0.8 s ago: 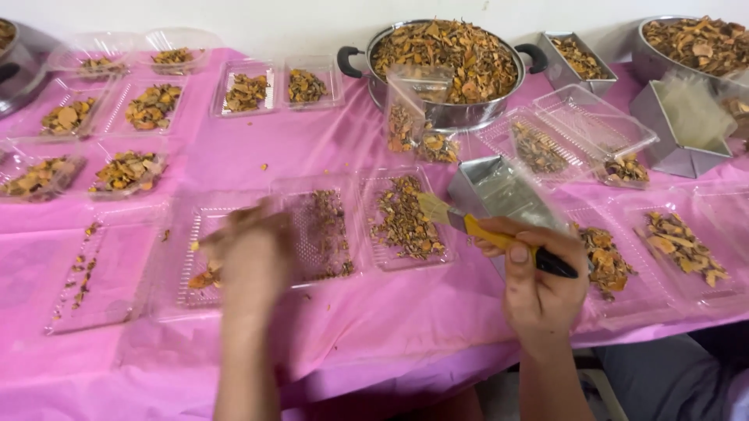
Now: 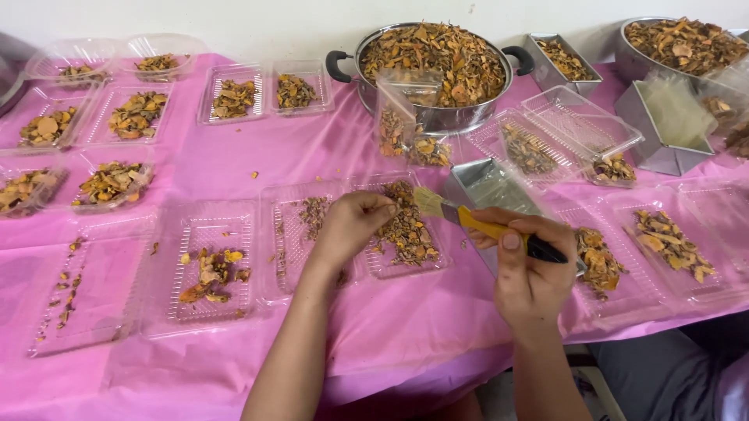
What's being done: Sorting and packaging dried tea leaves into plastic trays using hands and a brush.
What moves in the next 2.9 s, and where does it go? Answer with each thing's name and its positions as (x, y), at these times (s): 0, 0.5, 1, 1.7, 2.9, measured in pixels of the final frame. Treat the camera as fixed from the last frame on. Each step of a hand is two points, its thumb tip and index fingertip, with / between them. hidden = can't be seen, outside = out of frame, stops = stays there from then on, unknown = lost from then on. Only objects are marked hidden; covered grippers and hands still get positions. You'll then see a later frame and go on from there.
paintbrush with yellow and black handle: (488, 227) (431, 226) (464, 224) (432, 239) (476, 235)
left hand: (394, 215)/(397, 211) (388, 201)/(392, 190) (393, 208)/(396, 199) (388, 194)/(389, 183) (276, 227)/(281, 218)
right hand: (510, 230)/(514, 225) (462, 234)/(468, 230) (477, 231)/(482, 221) (450, 232)/(456, 226) (491, 244)/(498, 227)

